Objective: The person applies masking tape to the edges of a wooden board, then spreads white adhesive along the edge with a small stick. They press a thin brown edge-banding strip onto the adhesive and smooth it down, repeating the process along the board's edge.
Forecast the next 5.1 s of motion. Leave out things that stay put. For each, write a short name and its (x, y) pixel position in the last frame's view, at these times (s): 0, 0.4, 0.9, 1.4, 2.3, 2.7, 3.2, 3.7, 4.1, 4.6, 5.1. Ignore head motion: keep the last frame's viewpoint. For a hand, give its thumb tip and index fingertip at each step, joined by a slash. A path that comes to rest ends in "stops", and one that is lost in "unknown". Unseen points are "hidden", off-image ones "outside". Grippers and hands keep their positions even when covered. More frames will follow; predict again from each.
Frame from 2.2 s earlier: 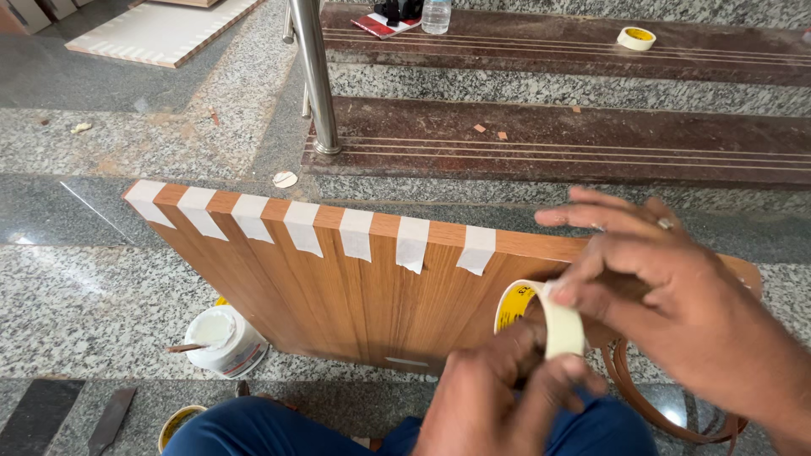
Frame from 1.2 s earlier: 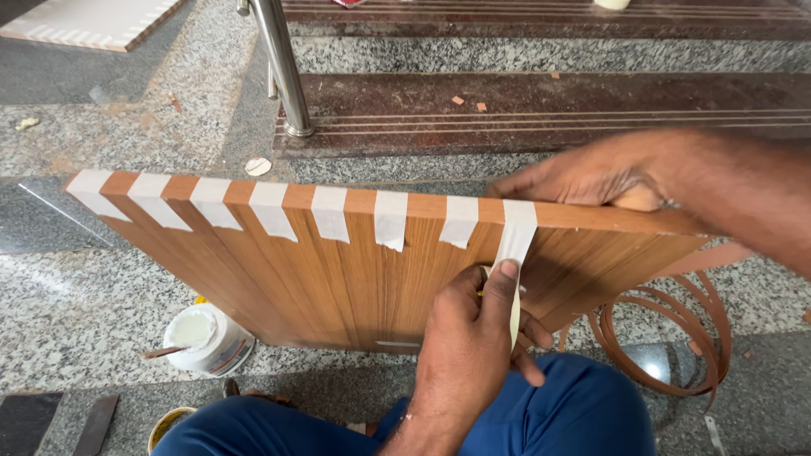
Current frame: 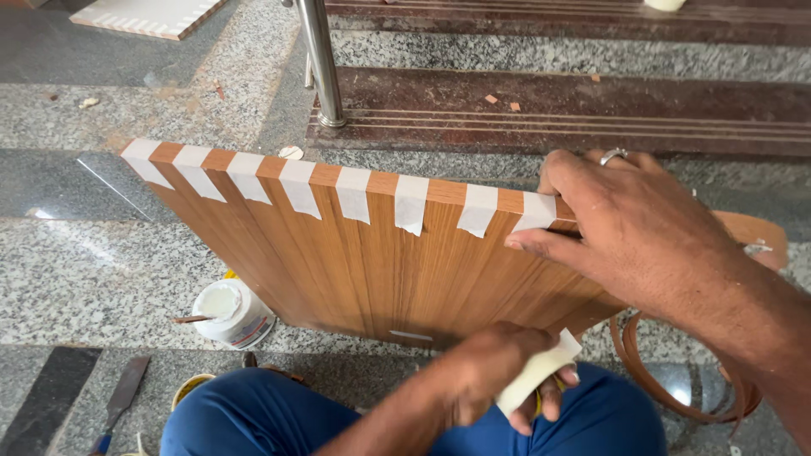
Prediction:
thin masking tape roll: (535, 377) (577, 283) (577, 280) (457, 268) (403, 354) (395, 367) stops
coiled brown edge-banding strip: (684, 365) (684, 365) (684, 365) (684, 365) (718, 345) (784, 329) (788, 335) (765, 319) (810, 289) outside outside
left hand: (561, 324)/(576, 371) (610, 331)/(621, 286) (596, 276)/(608, 323) (490, 296)/(493, 297) (512, 297)/(515, 277) (671, 254)/(714, 228) (722, 246)/(737, 227) (733, 249)/(744, 227) (710, 257)/(743, 239) (718, 256)/(754, 235) outside/(730, 198)
right hand: (527, 248)/(562, 210) (629, 274)/(612, 244) (607, 173)/(604, 189) (646, 198)/(631, 131) (722, 187)/(685, 197) (795, 261)/(777, 216) (757, 272)/(755, 239) (753, 271)/(753, 241) (736, 280)/(747, 258) (720, 300)/(732, 261) (714, 302)/(708, 266)

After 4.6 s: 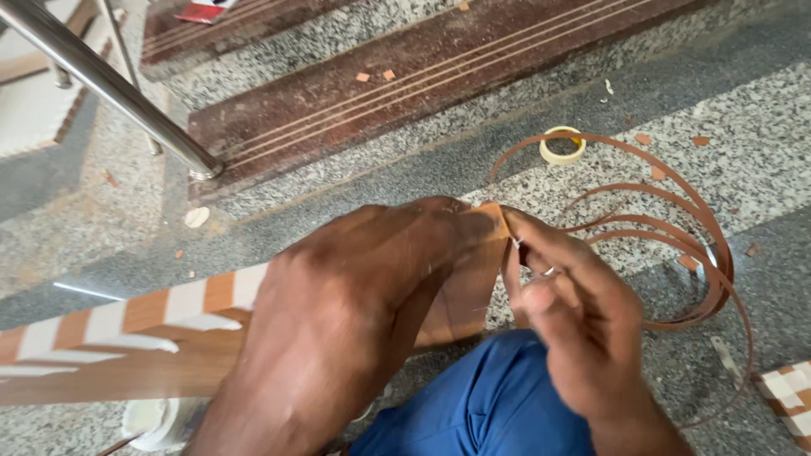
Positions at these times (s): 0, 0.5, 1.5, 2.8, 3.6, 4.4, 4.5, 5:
wood-grain board: (209, 339) (209, 339) (209, 339) (209, 339) (254, 331) (229, 265) (234, 269) (184, 292)
coiled brown edge-banding strip: (653, 247) (680, 246) (647, 236) (556, 291) stops
left hand: (457, 257)/(474, 223) (584, 264)/(430, 189) (363, 316)/(272, 213) (160, 411)/(140, 394) (187, 398)/(117, 411) (0, 258)/(7, 256) (15, 259)/(21, 257) outside/(120, 448)
right hand: (529, 275)/(533, 221) (544, 266)/(529, 224) (546, 250)/(540, 199) (572, 311)/(547, 337) (482, 292)/(508, 245) (356, 262)/(389, 218) (346, 264)/(372, 223) (377, 259)/(395, 240)

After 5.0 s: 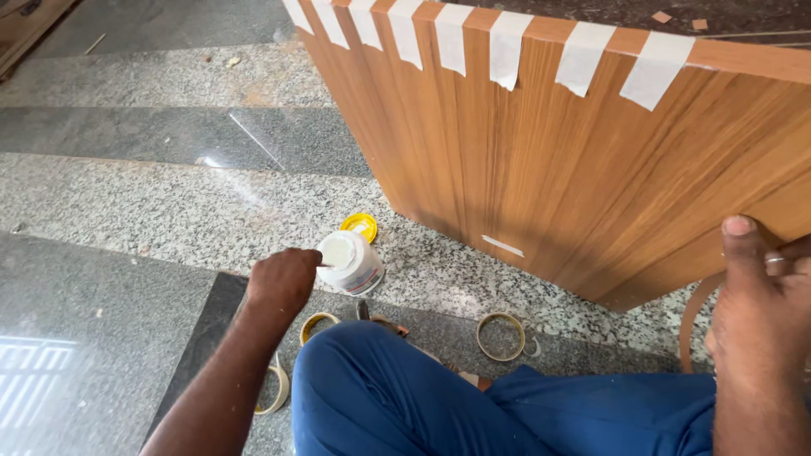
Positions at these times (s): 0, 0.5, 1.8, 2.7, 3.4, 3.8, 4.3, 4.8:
wood-grain board: (532, 158) (534, 166) (530, 163) (633, 138) (632, 119) outside stops
coiled brown edge-banding strip: (697, 317) (697, 317) (697, 317) (697, 317) (697, 317) outside outside outside
flat glue spreader stick: (322, 265) (299, 280) (312, 287) (706, 250) outside outside outside outside
left hand: (307, 271)/(315, 266) (280, 306)/(279, 305) (304, 329)/(323, 328) (600, 306)/(614, 290) outside outside outside unknown
right hand: (732, 223)/(752, 212) (738, 225)/(735, 234) (730, 227)/(737, 236) (802, 361)/(756, 269) outside outside outside/(807, 303) outside

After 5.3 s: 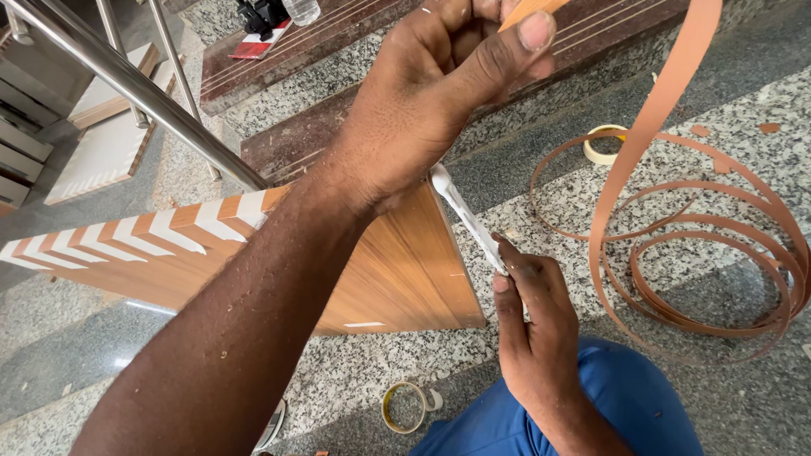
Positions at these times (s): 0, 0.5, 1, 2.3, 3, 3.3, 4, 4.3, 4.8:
flat glue spreader stick: (473, 228) (468, 234) (470, 249) (483, 280) (473, 305) (486, 302) (467, 299) (484, 280) (490, 278)
left hand: (523, 48)/(540, 33) (518, 50)/(536, 27) (517, 50)/(535, 33) (548, 67)/(545, 50) (556, 58)/(548, 51) (556, 53)/(541, 55) (548, 57)/(535, 52) (546, 49)/(525, 57) (543, 46)/(521, 51)
right hand: (501, 282)/(497, 243) (497, 292)/(491, 253) (495, 304)/(488, 267) (502, 348)/(509, 316) (486, 355)/(476, 345) (507, 356)/(489, 332) (479, 356)/(469, 343) (501, 349)/(490, 315) (524, 350)/(507, 319)

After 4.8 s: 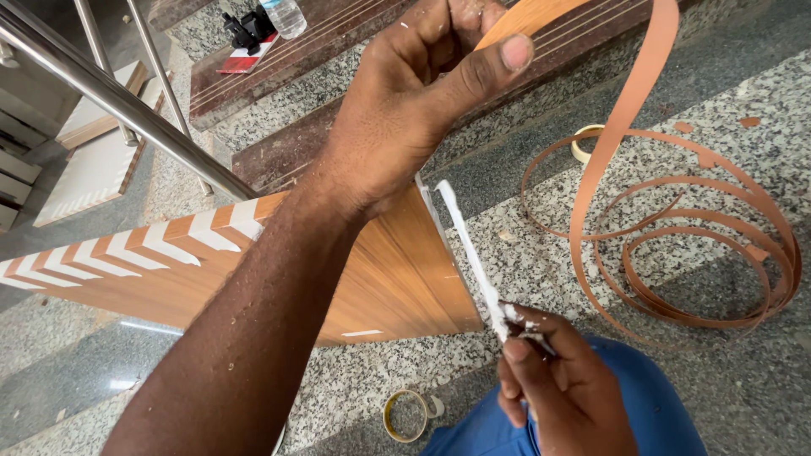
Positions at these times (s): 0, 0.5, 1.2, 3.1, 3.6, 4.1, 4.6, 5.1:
coiled brown edge-banding strip: (672, 234) (688, 225) (702, 229) hidden hidden (607, 241) (681, 230) (699, 236)
flat glue spreader stick: (484, 281) (476, 257) (459, 254) (319, 405) hidden hidden hidden hidden
right hand: (521, 351)/(503, 321) (512, 325)/(497, 300) (492, 309)/(484, 297) (347, 413)/(350, 395) (160, 433)/(165, 425) (435, 321)/(466, 279) (402, 300)/(449, 241) (384, 277)/(425, 199)

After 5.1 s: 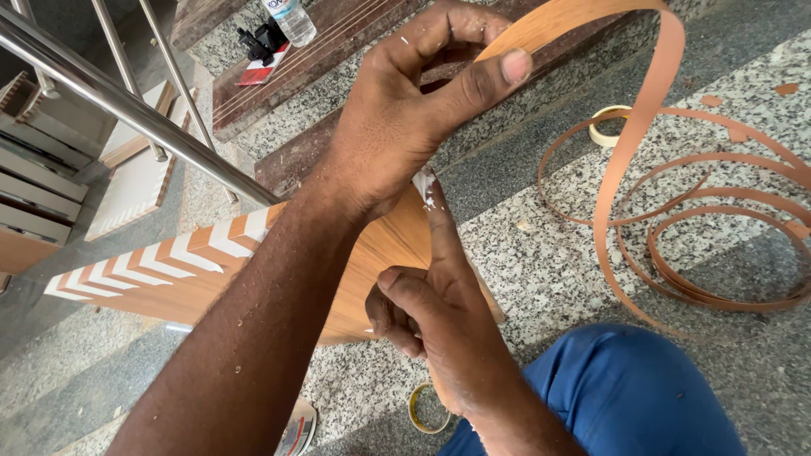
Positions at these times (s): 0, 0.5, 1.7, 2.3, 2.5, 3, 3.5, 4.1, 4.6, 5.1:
coiled brown edge-banding strip: (697, 215) (693, 212) (687, 210) (687, 215) (691, 213) (683, 210) (673, 210) (673, 218) (680, 212) (666, 212)
left hand: (514, 75)/(513, 56) (508, 67)/(508, 44) (510, 71)/(503, 60) (514, 83)/(512, 48) (517, 84)/(515, 52) (512, 82)/(512, 49) (500, 81)/(501, 42) (515, 90)/(512, 53) (450, 126)/(451, 103) (399, 181)/(397, 174)
right hand: (391, 271)/(431, 194) (469, 289)/(511, 236) (438, 283)/(487, 224) (449, 300)/(463, 230) (467, 302)/(481, 239) (433, 314)/(478, 214) (418, 354)/(449, 282) (435, 308)/(487, 243) (490, 293)/(528, 246) (438, 99)/(452, 41)

